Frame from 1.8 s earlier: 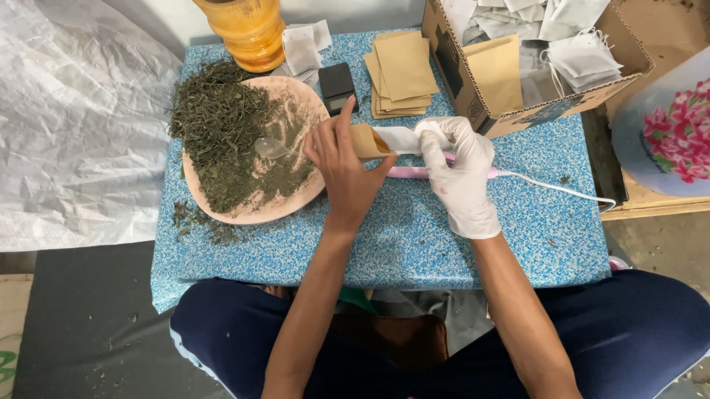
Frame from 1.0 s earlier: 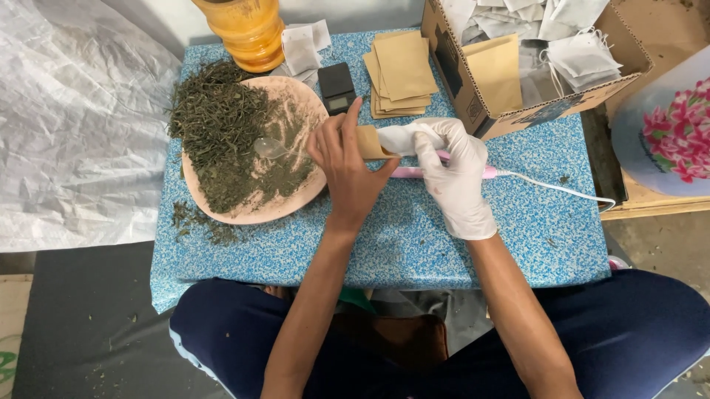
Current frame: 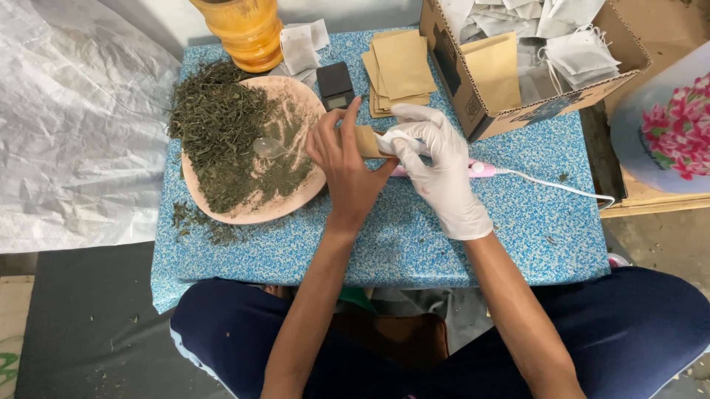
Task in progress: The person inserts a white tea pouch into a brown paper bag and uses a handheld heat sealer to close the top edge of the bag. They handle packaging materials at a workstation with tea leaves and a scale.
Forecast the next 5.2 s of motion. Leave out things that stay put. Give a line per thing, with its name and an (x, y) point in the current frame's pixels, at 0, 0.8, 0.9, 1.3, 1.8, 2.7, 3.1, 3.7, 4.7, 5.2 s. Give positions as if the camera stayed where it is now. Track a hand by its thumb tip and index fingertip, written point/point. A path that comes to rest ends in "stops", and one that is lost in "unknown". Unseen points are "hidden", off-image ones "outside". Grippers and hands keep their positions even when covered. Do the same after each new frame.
brown paper bag: (366, 142) (365, 142) (364, 142) (365, 143) (364, 142) (364, 143) (368, 146) (369, 146) stops
left hand: (399, 148)/(358, 100) (394, 146)/(356, 100) (395, 145)/(357, 101) (392, 146)/(359, 101) (390, 145)/(357, 100) (378, 145)/(357, 103) (405, 145)/(368, 109) (395, 146)/(368, 113) (401, 143)/(368, 147) (397, 140)/(363, 134)
right hand: (396, 136)/(390, 140) (391, 142)/(385, 136) (390, 141)/(384, 136) (387, 141)/(379, 135) (386, 144)/(380, 140) (374, 158)/(377, 138) (365, 175)/(367, 148) (362, 178)/(367, 147) (356, 195)/(366, 160) (364, 174)/(392, 120)

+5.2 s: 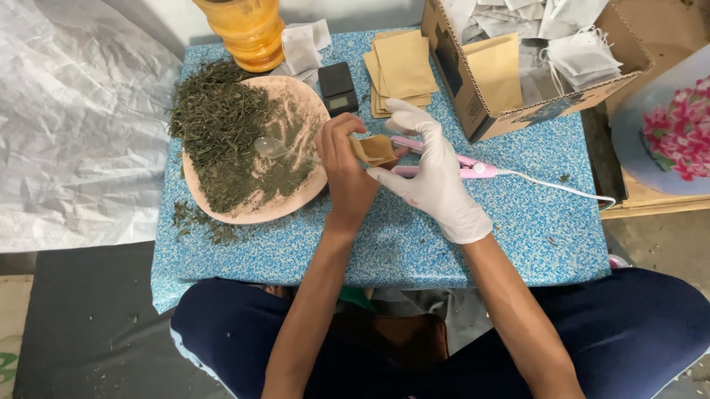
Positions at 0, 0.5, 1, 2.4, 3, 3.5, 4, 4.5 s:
brown paper bag: (373, 151) (385, 146) (398, 154) (398, 150) (361, 139) (363, 143) (395, 159) (398, 169)
pink handheld heat sealer: (443, 165) (443, 165) (443, 165) (443, 165) (439, 163) (437, 135) (439, 136) (431, 146)
left hand: (398, 141)/(365, 135) (411, 156)/(374, 110) (401, 147)/(391, 147) (387, 143)/(382, 155) (342, 126)/(354, 138) (337, 130)/(354, 142) (383, 138)/(385, 156) (395, 146)/(400, 154)
right hand: (365, 175)/(394, 120) (398, 141)/(395, 127) (413, 132)/(415, 112) (445, 129)/(431, 97) (398, 188)/(419, 134) (409, 134)/(425, 108) (442, 125)/(446, 143) (409, 143)/(436, 149)

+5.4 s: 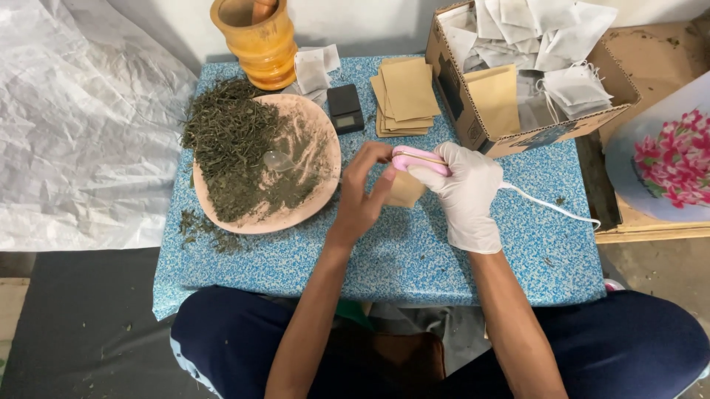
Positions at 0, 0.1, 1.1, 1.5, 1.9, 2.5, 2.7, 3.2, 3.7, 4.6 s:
brown paper bag: (403, 186) (403, 188) (400, 207) (399, 208) (399, 209) (402, 209) (407, 204) (408, 194) (409, 195) (407, 187)
pink handheld heat sealer: (433, 165) (433, 166) (422, 181) (420, 180) (420, 180) (425, 181) (432, 177) (434, 173) stops
left hand: (394, 166)/(403, 159) (393, 169)/(401, 154) (414, 183)/(404, 192) (413, 176)/(402, 189) (417, 179)/(402, 191) (420, 186)/(404, 191) (417, 180)/(406, 186) (402, 169)/(401, 183) (404, 167)/(401, 176) (403, 168)/(399, 177)
right hand: (404, 167)/(435, 170) (401, 168)/(432, 170) (406, 169)/(423, 187) (406, 161)/(426, 188) (418, 152)/(412, 153) (407, 173)/(426, 181) (429, 153)/(432, 177) (439, 147)/(431, 172) (437, 151)/(438, 175) (438, 154)/(441, 175)

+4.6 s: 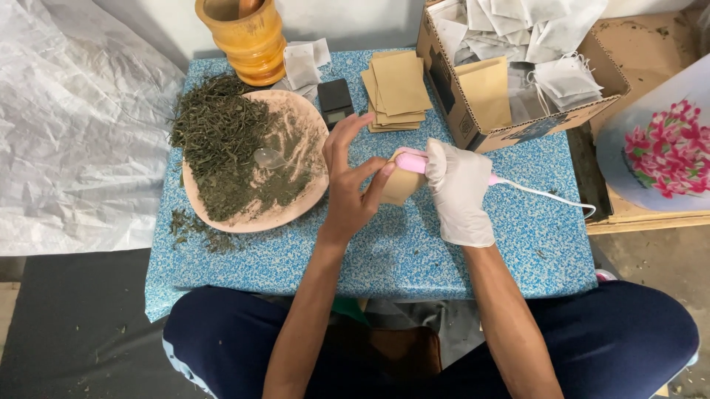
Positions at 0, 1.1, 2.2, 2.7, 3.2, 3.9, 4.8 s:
brown paper bag: (398, 182) (396, 179) (395, 176) (392, 175) (389, 174) (387, 174) (382, 174)
left hand: (393, 163)/(390, 172) (389, 160)/(387, 169) (383, 158)/(380, 166) (379, 158)/(376, 167) (373, 156)/(372, 166) (371, 156)/(370, 165) (363, 155)/(364, 166)
right hand: (429, 148)/(432, 169) (435, 143)/(435, 167) (433, 144)/(432, 162) (434, 144)/(433, 160) (437, 143)/(433, 161) stops

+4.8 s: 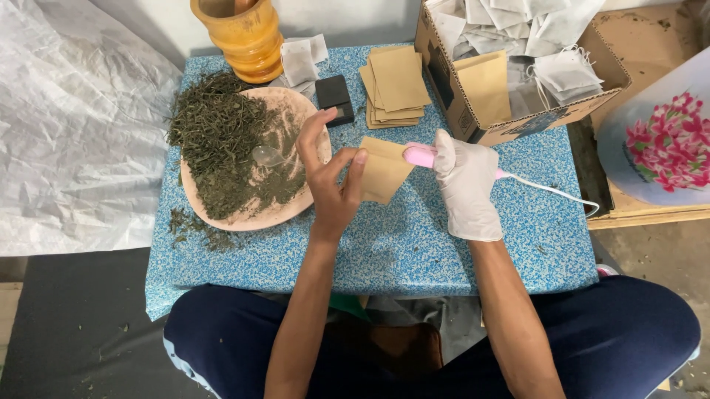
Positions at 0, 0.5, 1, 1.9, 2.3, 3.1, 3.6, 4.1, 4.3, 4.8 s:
brown paper bag: (383, 170) (382, 172) (379, 172) (350, 161) (349, 159) (359, 160) (385, 170) stops
pink handheld heat sealer: (437, 161) (437, 163) (439, 163) (442, 157) (430, 150) (433, 145) (423, 154) stops
left hand: (363, 150)/(365, 162) (362, 149)/(363, 162) (358, 150)/(360, 162) (325, 145)/(333, 156) (320, 142)/(335, 161) (331, 142)/(346, 158) (367, 147)/(376, 156) (375, 151)/(385, 156) stops
right hand: (440, 135)/(432, 167) (433, 140)/(428, 171) (439, 140)/(430, 168) (445, 136)/(437, 159) (390, 161)/(420, 128) (409, 152)/(430, 143) (390, 168)/(421, 155) stops

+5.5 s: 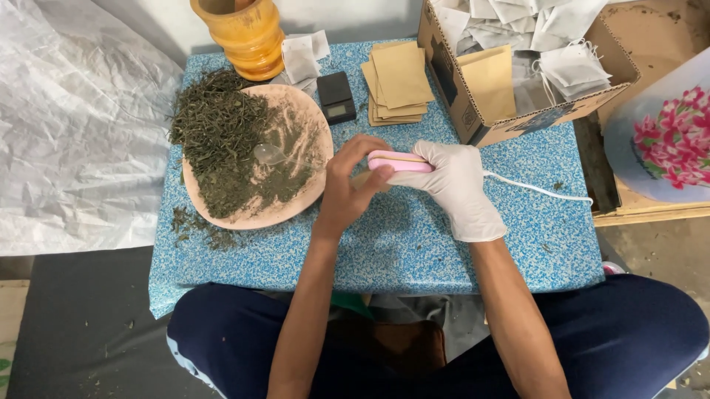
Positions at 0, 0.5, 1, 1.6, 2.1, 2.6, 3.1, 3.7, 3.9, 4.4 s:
brown paper bag: (377, 180) (383, 177) (385, 179) (391, 173) (390, 171) (388, 168) (386, 167) (383, 166) (380, 164) (370, 162)
pink handheld heat sealer: (414, 165) (409, 160) (410, 163) (424, 155) (425, 156) stops
left hand: (394, 165)/(394, 157) (388, 160)/(388, 152) (393, 163)/(391, 156) (383, 153)/(381, 163) (379, 152)/(381, 163) (379, 154)/(381, 164) (375, 152)/(377, 162) (372, 151)/(373, 162) (366, 150)/(367, 161) (353, 149)/(355, 159)
right hand: (387, 176)/(415, 169) (409, 141)/(419, 152) (415, 146)/(425, 167) (433, 135)/(441, 163) (434, 135)/(434, 162) (439, 134)/(434, 158) (440, 134)/(437, 156) (442, 132)/(439, 162) stops

